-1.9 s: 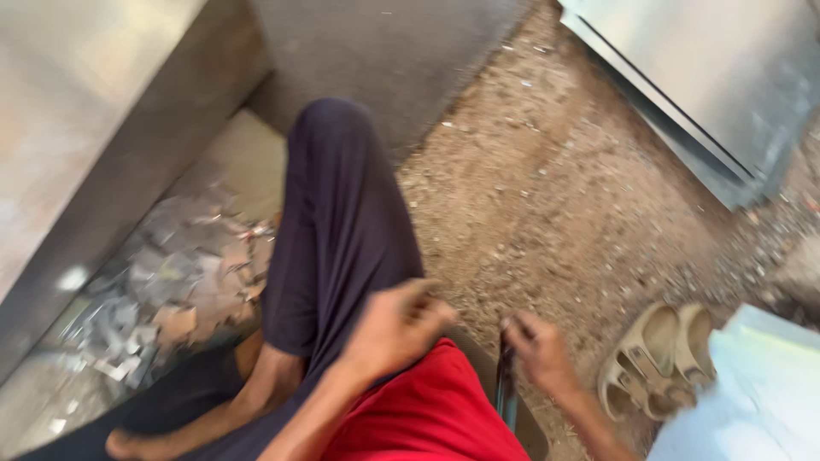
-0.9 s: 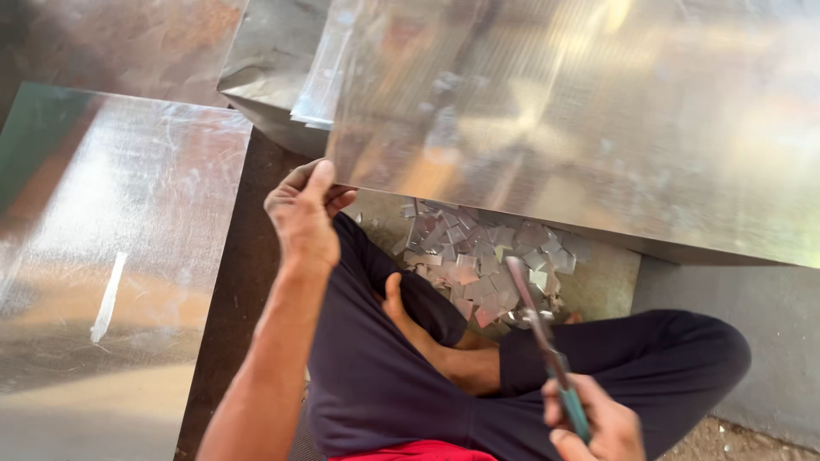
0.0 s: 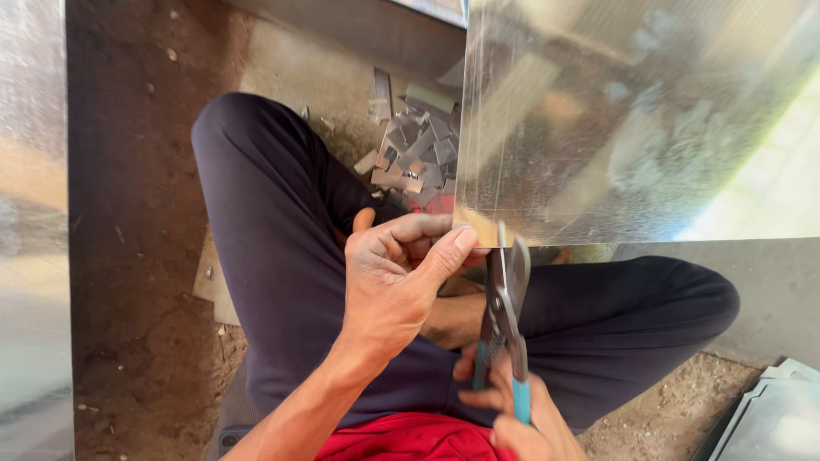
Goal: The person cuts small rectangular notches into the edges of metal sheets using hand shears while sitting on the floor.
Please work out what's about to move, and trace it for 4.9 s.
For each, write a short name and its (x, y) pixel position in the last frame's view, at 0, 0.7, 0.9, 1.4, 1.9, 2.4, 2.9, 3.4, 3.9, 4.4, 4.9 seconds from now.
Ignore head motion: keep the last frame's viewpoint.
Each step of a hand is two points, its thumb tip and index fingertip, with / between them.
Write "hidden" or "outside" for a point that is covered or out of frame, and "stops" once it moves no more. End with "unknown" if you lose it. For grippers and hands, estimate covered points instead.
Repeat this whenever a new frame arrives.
tin snips with teal handles: (505, 314) (506, 302) (501, 303) (519, 344) (563, 347) (559, 348) (575, 358) (561, 366) (548, 354) (540, 319) (536, 326)
shiny metal sheet: (641, 122) (623, 133) (625, 136) (512, 89) (554, 146) (560, 165) (543, 160) (494, 116) (725, 183) (696, 184) (699, 197)
left hand: (464, 238)/(470, 229) (461, 242)/(469, 233) (470, 190)/(471, 205) (462, 212)/(459, 214) (604, 292)/(595, 275) (603, 302)/(599, 287) (672, 284)/(618, 223) (384, 149)/(398, 117) (538, 257)/(538, 250) (533, 258)/(536, 247) (577, 205)/(543, 237)
right hand: (500, 426)/(469, 350) (502, 391)/(482, 367) (492, 381)/(483, 372) (538, 433)/(498, 366) (525, 427)/(511, 354) (524, 425)/(512, 371) (563, 412)/(566, 398) (538, 416)/(533, 405) (540, 421)/(509, 372) (527, 419)/(501, 356) (521, 405)/(511, 394)

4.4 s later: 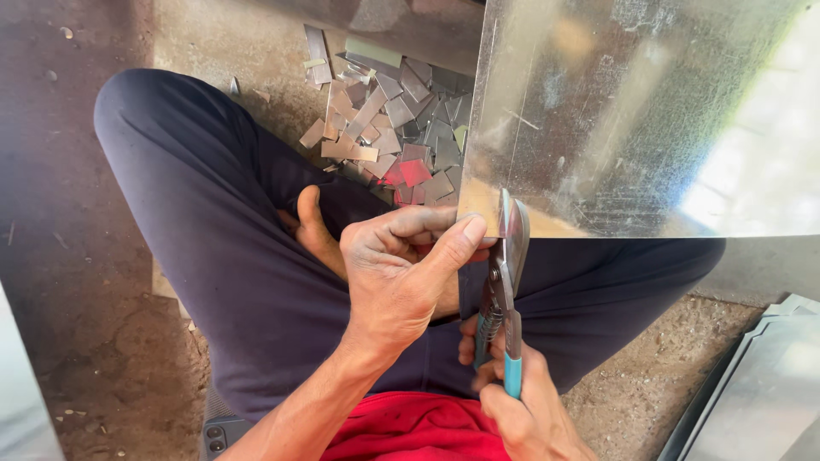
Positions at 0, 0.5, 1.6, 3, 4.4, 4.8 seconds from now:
tin snips with teal handles: (504, 288) (501, 296) (575, 306) (579, 318) (405, 245) (407, 272)
shiny metal sheet: (647, 118) (653, 136) (505, 107) (418, 67) (382, 45) (472, 42)
left hand: (469, 228)/(474, 215) (499, 162)/(471, 204) (609, 252)/(601, 230) (23, 120)/(111, 79) (267, 148)/(278, 157) (249, 82)/(270, 170)
right hand: (493, 396)/(468, 331) (490, 381)/(480, 369) (534, 389)/(529, 315) (536, 371)/(530, 358) (401, 336)/(389, 322) (425, 345)/(419, 338)

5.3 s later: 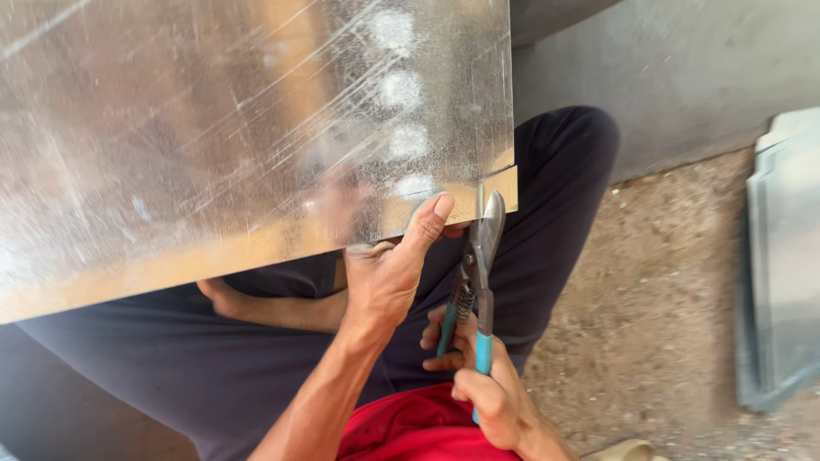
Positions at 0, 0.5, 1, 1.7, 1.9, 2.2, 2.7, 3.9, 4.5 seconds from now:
tin snips with teal handles: (475, 282) (481, 273) (517, 273) (484, 294) (436, 313) (384, 284) (399, 280) (505, 262) (538, 270)
shiny metal sheet: (256, 134) (317, 150) (287, 160) (354, 124) (357, 122) (305, 135) (258, 157) (350, 130) (359, 124)
left hand: (441, 210)/(435, 196) (454, 217)/(442, 197) (472, 211)/(450, 193) (230, 236)/(249, 225) (337, 232)/(345, 219) (337, 236)/(342, 222) (314, 220)/(327, 226) (476, 203)/(411, 146) (478, 207)/(453, 175)
right hand: (467, 382)/(440, 321) (462, 369)/(443, 334) (530, 332)/(527, 315) (508, 357)/(492, 338) (479, 392)/(448, 337) (451, 376)/(417, 322) (459, 351)/(445, 343) (475, 363)/(454, 300) (536, 321)/(543, 306)

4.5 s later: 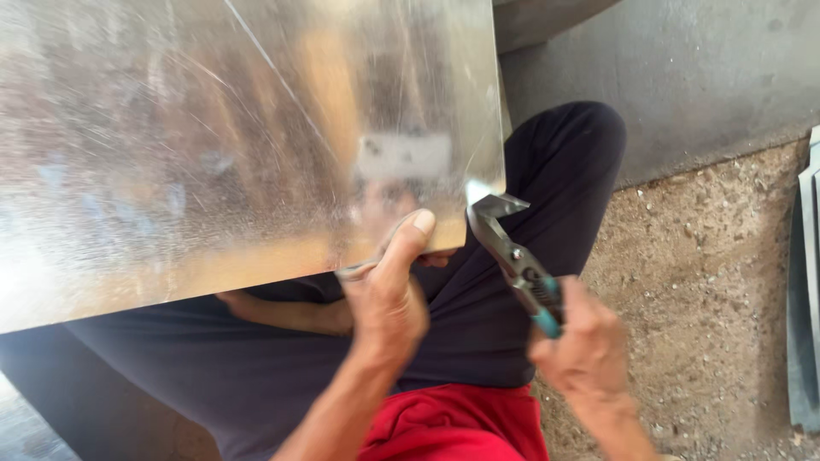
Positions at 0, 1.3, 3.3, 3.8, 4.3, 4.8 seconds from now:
tin snips with teal handles: (518, 265) (499, 332) (499, 332) (507, 303) (464, 316) (354, 325)
shiny metal sheet: (250, 143) (640, 148) (657, 223) stops
metal sheet with white patches: hidden outside outside outside (280, 48) (257, 79)
left hand: (435, 208)/(411, 179) (555, 202)/(542, 178) (251, 93)/(216, 37) (66, 274)/(11, 278) (214, 309)/(214, 260) (222, 302)/(232, 289)
right hand: (533, 318)/(539, 301) (706, 381)/(703, 380) (526, 259)/(525, 248) (557, 294)/(571, 290) (543, 353)/(520, 316) (461, 346)/(448, 338)

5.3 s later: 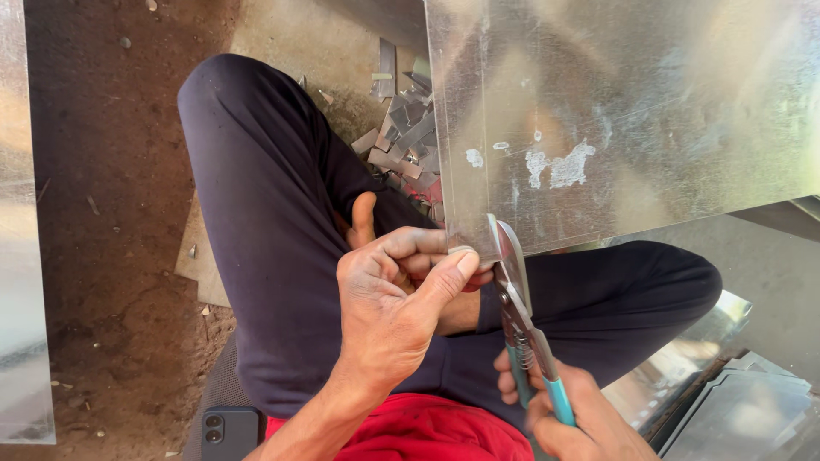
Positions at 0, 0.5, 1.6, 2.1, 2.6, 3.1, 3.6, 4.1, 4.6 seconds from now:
tin snips with teal handles: (520, 314) (544, 325) (650, 348) (667, 362) (628, 374) (559, 368) (544, 326) (552, 337) (674, 384)
metal sheet with white patches: (621, 118) (648, 131) (482, 153) (487, 146) (488, 115) (681, 169) (655, 180) (657, 194) (501, 131)
left hand: (465, 256)/(467, 244) (494, 152)/(474, 202) (624, 283)/(626, 279) (651, 267)/(645, 260) (545, 218)/(550, 201) (494, 250)/(496, 241) (504, 261)/(503, 247) (555, 162)/(503, 222) (625, 279)/(622, 276)
right hand: (549, 424)/(506, 363) (545, 409)/(537, 398) (552, 420)/(538, 370) (600, 402)/(603, 396) (568, 409)/(563, 398) (525, 451)/(486, 394) (514, 416)/(483, 365) (513, 407)/(504, 402) (574, 453)/(550, 385)

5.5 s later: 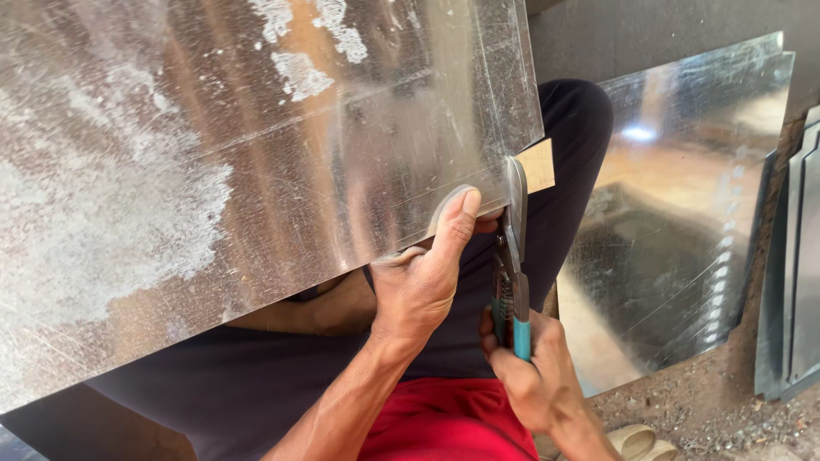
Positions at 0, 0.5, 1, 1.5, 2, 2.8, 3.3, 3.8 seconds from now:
tin snips with teal handles: (512, 259) (573, 283) (541, 264) (419, 284) (342, 296) (349, 292) (484, 272) (458, 255)
metal sheet with white patches: (263, 154) (226, 144) (147, 158) (89, 93) (96, 143) (162, 98) (165, 172) (194, 183)
left hand: (468, 207)/(463, 190) (560, 159)/(526, 142) outside (91, 296)/(119, 265) (127, 313)/(139, 294) (47, 186)/(120, 235) (385, 204)/(391, 186) (401, 199)/(401, 182)
right hand: (499, 352)/(489, 342) (556, 339)/(551, 319) (538, 347)/(525, 334) (444, 354)/(424, 337) (365, 395)/(354, 350) (391, 379)/(392, 371) (467, 384)/(445, 321) (448, 362)/(428, 316)

